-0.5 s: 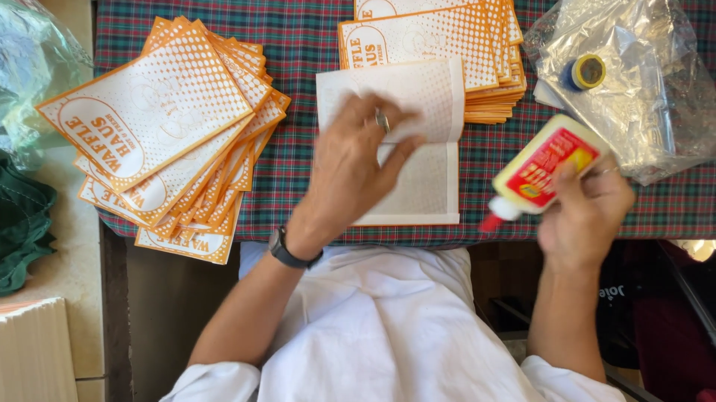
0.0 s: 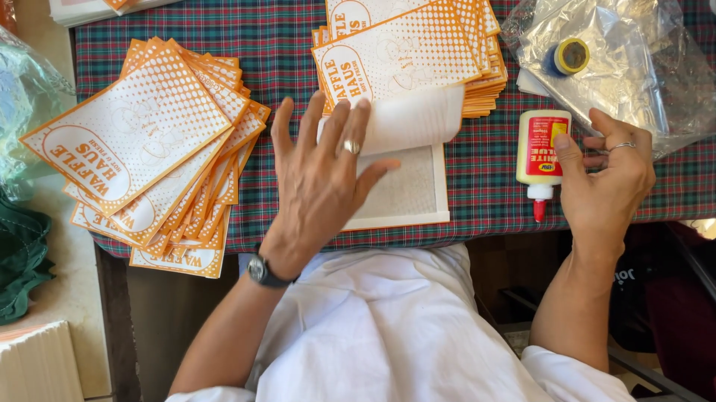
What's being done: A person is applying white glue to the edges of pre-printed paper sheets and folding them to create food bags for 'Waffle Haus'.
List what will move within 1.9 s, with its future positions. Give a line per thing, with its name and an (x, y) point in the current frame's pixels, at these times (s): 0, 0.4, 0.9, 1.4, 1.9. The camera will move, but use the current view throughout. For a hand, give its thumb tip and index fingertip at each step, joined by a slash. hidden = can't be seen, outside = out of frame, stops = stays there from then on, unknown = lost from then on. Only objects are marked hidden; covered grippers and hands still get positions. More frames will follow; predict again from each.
orange and white printed paper sheet: (389, 162) (383, 180) (376, 184) stops
left hand: (399, 159)/(364, 106) (360, 232)/(354, 231) (338, 223)/(350, 212) (337, 226)/(347, 218) (336, 224)/(345, 220)
right hand: (562, 134)/(595, 113) (494, 193)/(498, 187) (439, 216)/(429, 216) stops

